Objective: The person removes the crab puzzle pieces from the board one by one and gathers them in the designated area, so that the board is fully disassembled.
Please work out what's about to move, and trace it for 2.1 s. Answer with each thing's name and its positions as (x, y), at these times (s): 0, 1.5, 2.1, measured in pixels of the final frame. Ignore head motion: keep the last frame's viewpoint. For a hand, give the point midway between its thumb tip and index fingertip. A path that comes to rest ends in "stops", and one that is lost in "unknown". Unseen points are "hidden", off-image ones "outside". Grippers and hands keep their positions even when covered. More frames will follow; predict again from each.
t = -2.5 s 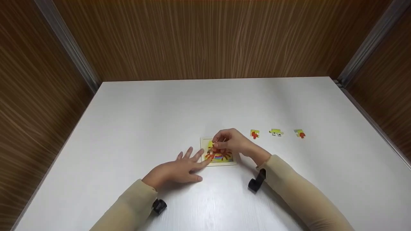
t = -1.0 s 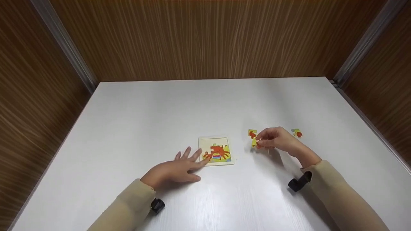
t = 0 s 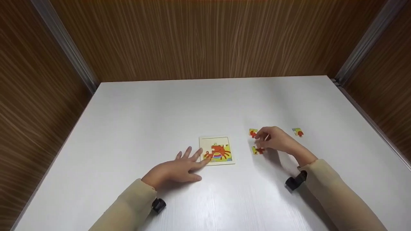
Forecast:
right hand: (259, 142) (232, 142) (222, 145)

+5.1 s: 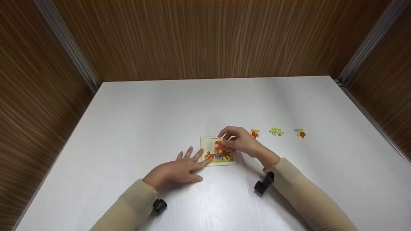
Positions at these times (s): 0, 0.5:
right hand: (223, 139) (232, 138)

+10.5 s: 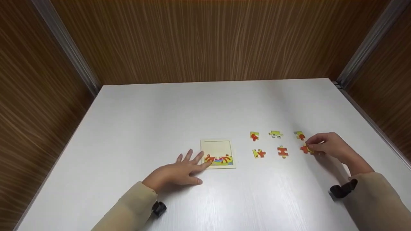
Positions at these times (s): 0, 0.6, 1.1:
right hand: (311, 144) (306, 140) (291, 138)

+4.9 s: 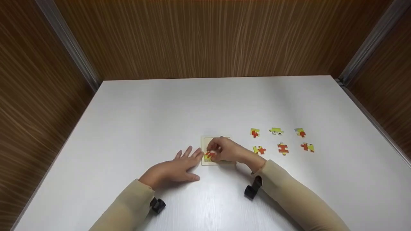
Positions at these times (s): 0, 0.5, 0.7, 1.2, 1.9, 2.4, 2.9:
right hand: (214, 154) (214, 153) (213, 153) (214, 152) (214, 149) (215, 147) (219, 146)

